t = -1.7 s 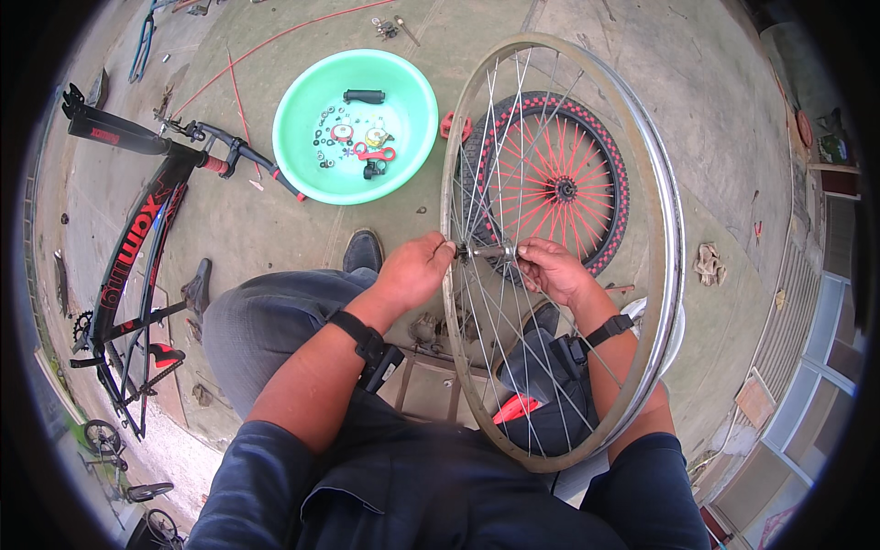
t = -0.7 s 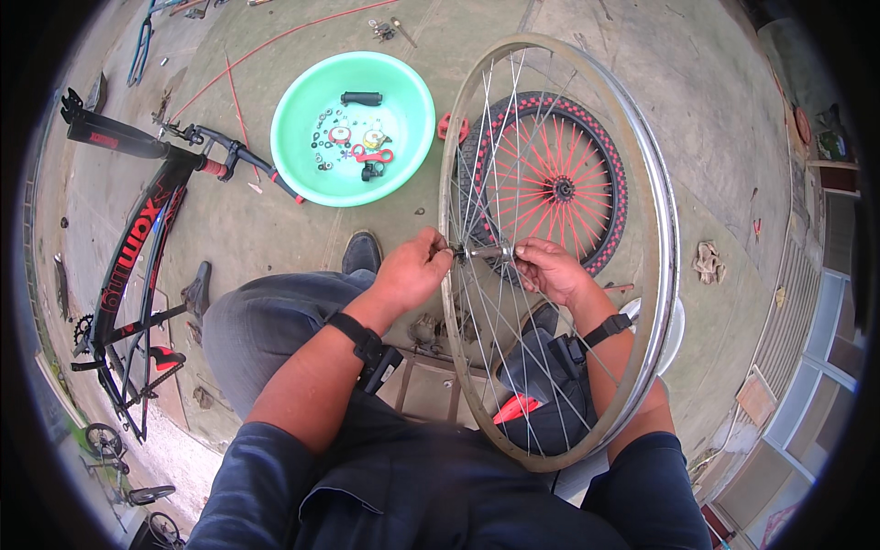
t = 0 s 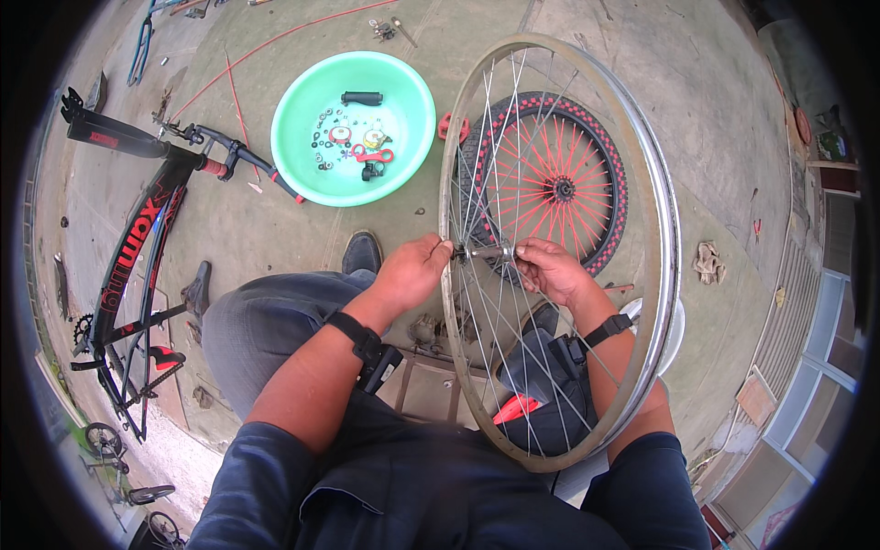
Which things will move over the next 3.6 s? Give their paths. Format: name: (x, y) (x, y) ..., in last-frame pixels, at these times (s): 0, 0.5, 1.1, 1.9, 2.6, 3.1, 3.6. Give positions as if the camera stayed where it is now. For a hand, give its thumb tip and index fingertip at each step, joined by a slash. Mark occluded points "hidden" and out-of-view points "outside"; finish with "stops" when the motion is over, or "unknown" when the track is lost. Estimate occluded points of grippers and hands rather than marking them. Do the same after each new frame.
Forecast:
right hand: (520, 247)/(518, 255) (519, 248)/(515, 255) (519, 249)/(517, 256) (518, 249)/(517, 256) (517, 249)/(515, 256) (514, 244)/(512, 253) (501, 246)/(496, 251)

